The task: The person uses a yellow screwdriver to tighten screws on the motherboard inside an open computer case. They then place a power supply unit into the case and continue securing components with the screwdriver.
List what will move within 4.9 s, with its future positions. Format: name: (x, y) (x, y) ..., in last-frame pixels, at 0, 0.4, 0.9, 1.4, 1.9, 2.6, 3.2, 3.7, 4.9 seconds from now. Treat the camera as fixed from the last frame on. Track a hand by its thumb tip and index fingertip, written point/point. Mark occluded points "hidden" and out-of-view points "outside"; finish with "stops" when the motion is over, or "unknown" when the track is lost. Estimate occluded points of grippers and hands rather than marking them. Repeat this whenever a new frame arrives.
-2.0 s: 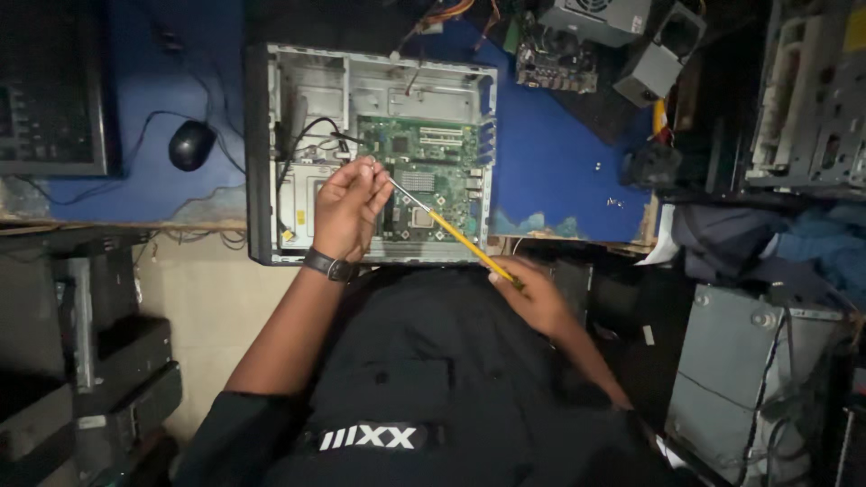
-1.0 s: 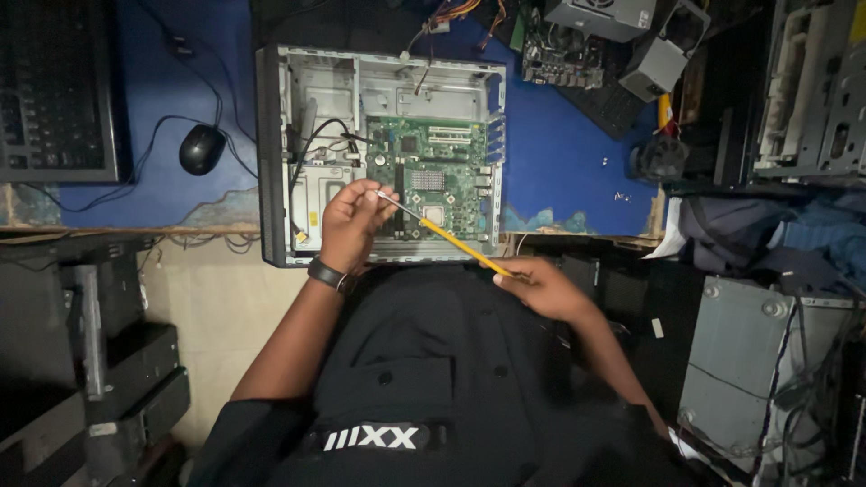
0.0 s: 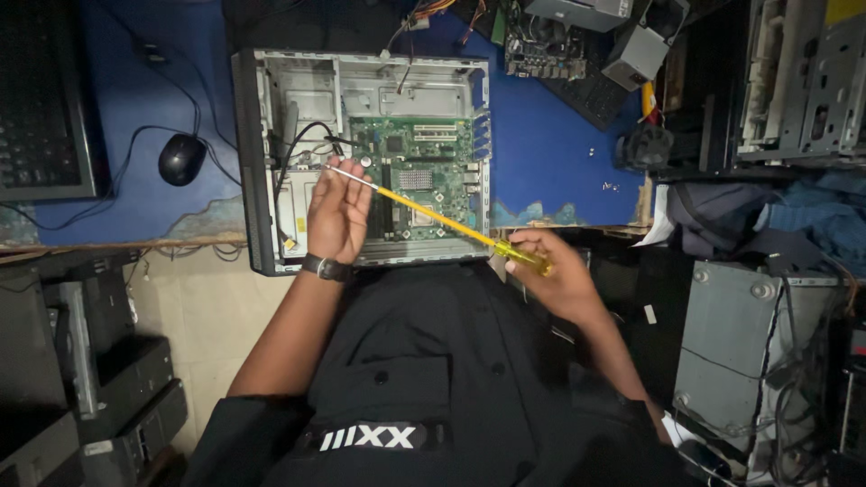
yellow screwdriver: (441, 219) (514, 208) (451, 150) (442, 140) (439, 142) (424, 150) (423, 140) (422, 154) (414, 142)
left hand: (333, 176)/(337, 161) (384, 185)/(386, 187) (437, 166)/(443, 144) (420, 160)/(424, 145) (421, 163)/(426, 147) (409, 163)/(416, 150) (420, 163)/(424, 132) (434, 159)/(436, 140) (426, 143)/(425, 127)
right hand: (508, 269)/(510, 244) (571, 233)/(591, 220) (460, 159)/(478, 121) (436, 153)/(444, 118) (433, 156)/(441, 123) (433, 168)/(422, 128) (421, 152)/(437, 125) (422, 140)/(468, 133) (445, 142)/(426, 117)

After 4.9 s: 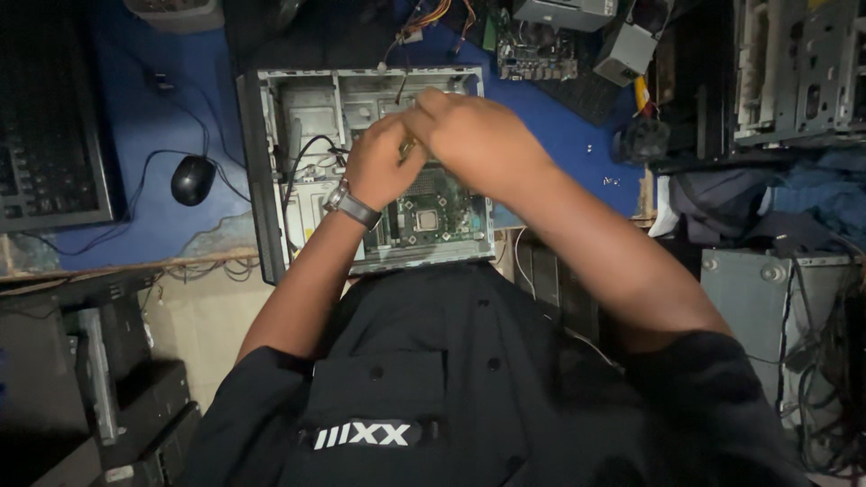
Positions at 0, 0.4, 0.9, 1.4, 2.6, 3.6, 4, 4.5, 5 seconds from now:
yellow screwdriver: (407, 145) (407, 151) (475, 201) (547, 238) (607, 105) (523, 198) (512, 188) (474, 206) (470, 206)
small silver screw: hidden hidden hidden hidden hidden hidden (485, 210) (408, 132) (406, 135)
left hand: (421, 145)/(419, 129) (420, 163)/(417, 138) (455, 196)/(467, 187) (550, 219)/(556, 212) (447, 234)/(447, 228) (500, 224)/(507, 225) (474, 207)/(487, 203) (397, 124)/(405, 115) (397, 132)/(408, 125)
right hand: (437, 143)/(416, 119) (411, 158)/(413, 137) (531, 254)/(530, 224) (527, 260)/(534, 256) (603, 141)/(606, 143) (507, 232)/(503, 228) (501, 231)/(503, 227) (503, 249)/(494, 240) (498, 247)/(488, 241)

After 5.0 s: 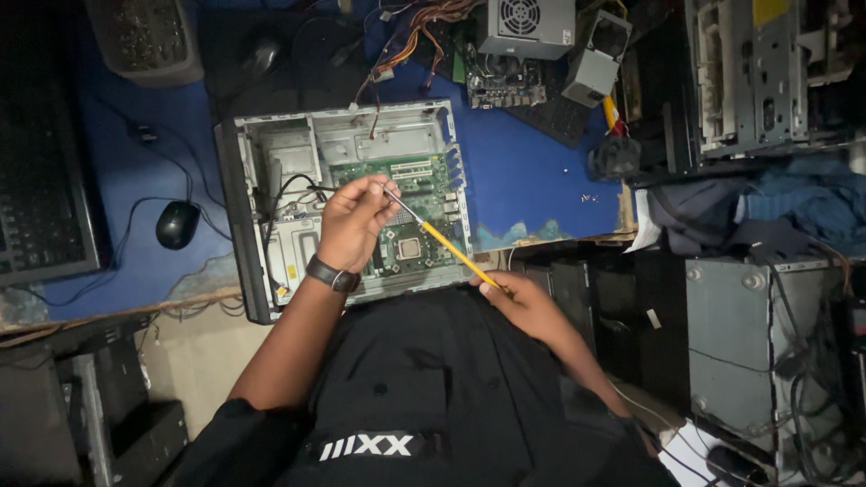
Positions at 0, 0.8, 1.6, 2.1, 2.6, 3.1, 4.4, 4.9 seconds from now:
yellow screwdriver: (453, 250) (441, 238) (473, 192) (474, 181) (474, 183) (472, 183) (472, 187) (479, 180)
small silver screw: (384, 189) (361, 167) hidden hidden hidden hidden hidden hidden
left hand: (375, 187)/(385, 180) (382, 190)/(389, 182) (420, 201)/(404, 187) (461, 200)/(465, 191) (456, 199)/(464, 189) (456, 198)/(462, 189) (466, 198)/(472, 187) (467, 197)/(470, 186)
right hand: (483, 290)/(474, 284) (480, 291)/(474, 268) (501, 215)/(512, 186) (480, 192)/(483, 146) (477, 192)/(481, 149) (476, 192)/(479, 150) (486, 192)/(489, 181) (473, 184)/(499, 173)

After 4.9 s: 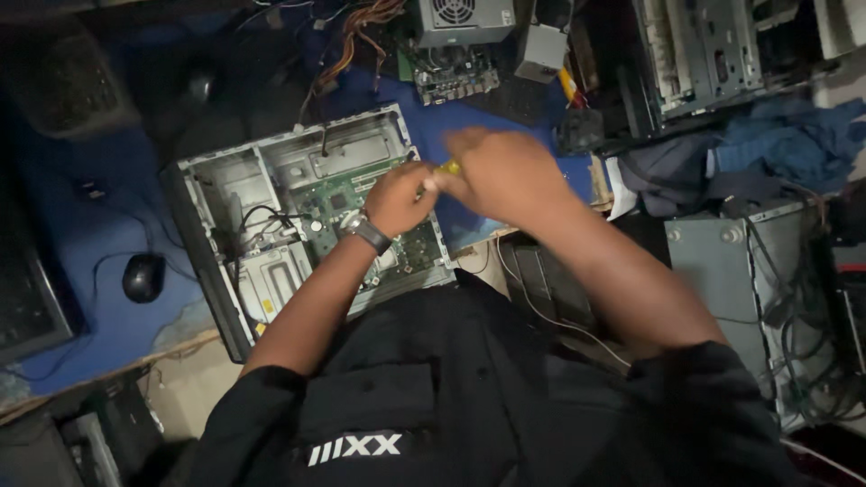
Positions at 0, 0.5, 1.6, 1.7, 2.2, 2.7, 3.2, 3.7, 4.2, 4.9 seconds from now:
yellow screwdriver: (444, 170) (437, 165) (427, 171) (424, 181) (480, 231) (552, 129) (541, 110) (527, 118) (500, 177) (440, 268)
left hand: (437, 188)/(438, 176) (434, 181)/(439, 173) (431, 179)/(436, 160) (427, 190)/(431, 166) (474, 225)/(480, 214) (449, 233)/(454, 213) (404, 265)/(403, 255) (401, 257)/(400, 247) (414, 247)/(414, 234) (421, 292)/(429, 285)
right hand: (433, 179)/(461, 163) (429, 171)/(449, 154) (438, 164)/(436, 149) (433, 180)/(439, 165) (500, 255)/(496, 239) (541, 160)/(549, 160) (542, 138)/(549, 139) (542, 144)/(545, 142) (485, 205)/(483, 204) (440, 292)/(439, 286)

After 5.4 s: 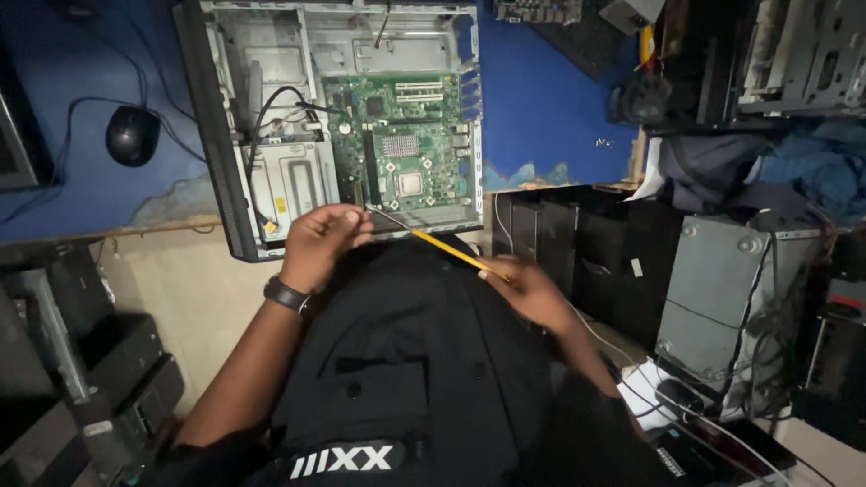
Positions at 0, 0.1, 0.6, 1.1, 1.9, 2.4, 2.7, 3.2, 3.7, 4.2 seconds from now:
yellow screwdriver: (449, 250) (447, 255) (427, 264) (415, 267) (388, 242) (395, 225) (392, 214) (449, 186) (406, 92) (397, 63)
small silver screw: (367, 208) (363, 215) (340, 246) (323, 253) (279, 201) (288, 172) (267, 154) hidden hidden hidden
left hand: (350, 216)/(359, 214) (355, 221)/(365, 221) (327, 243)/(337, 239) (312, 254)/(319, 247) (275, 209)/(282, 194) (296, 181)/(291, 164) (274, 169)/(270, 153) (351, 154)/(362, 161) (386, 108)/(396, 79) (378, 81)/(379, 71)
right hand: (483, 277)/(479, 260) (482, 279)/(477, 263) (474, 283)/(461, 266) (464, 283)/(450, 266) (434, 268)/(423, 250) (438, 263)/(436, 237) (467, 267)/(466, 232) (502, 225)/(520, 202) (413, 114)/(428, 68) (393, 79)/(405, 21)

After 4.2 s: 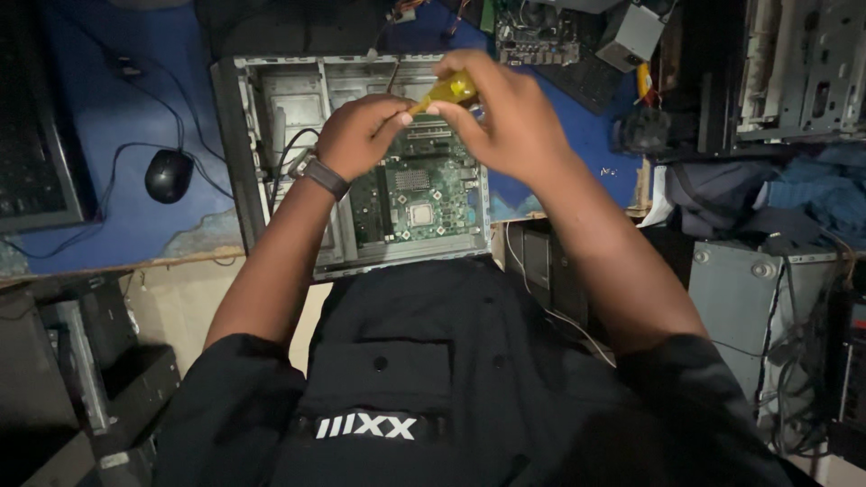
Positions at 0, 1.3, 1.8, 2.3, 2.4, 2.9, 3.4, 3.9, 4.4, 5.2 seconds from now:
yellow screwdriver: (430, 100) (415, 117) (420, 102) (420, 100) (420, 99) (405, 93) (395, 92) (406, 85) (421, 73) (405, 77)
left hand: (410, 118)/(410, 111) (399, 136)/(402, 128) (404, 117)/(407, 105) (404, 114)/(407, 104) (404, 115)/(406, 104) (394, 109)/(405, 93) (416, 111)/(409, 82) (424, 92)/(424, 80) (420, 85)/(427, 64) (415, 81)/(412, 70)
right hand: (432, 110)/(445, 63) (415, 132)/(411, 93) (417, 117)/(424, 77) (416, 116)/(421, 76) (417, 116)/(422, 76) (413, 106)/(415, 76) (391, 72)/(438, 62) (388, 62)/(437, 57) (405, 85)/(428, 66) (420, 84)/(426, 65)

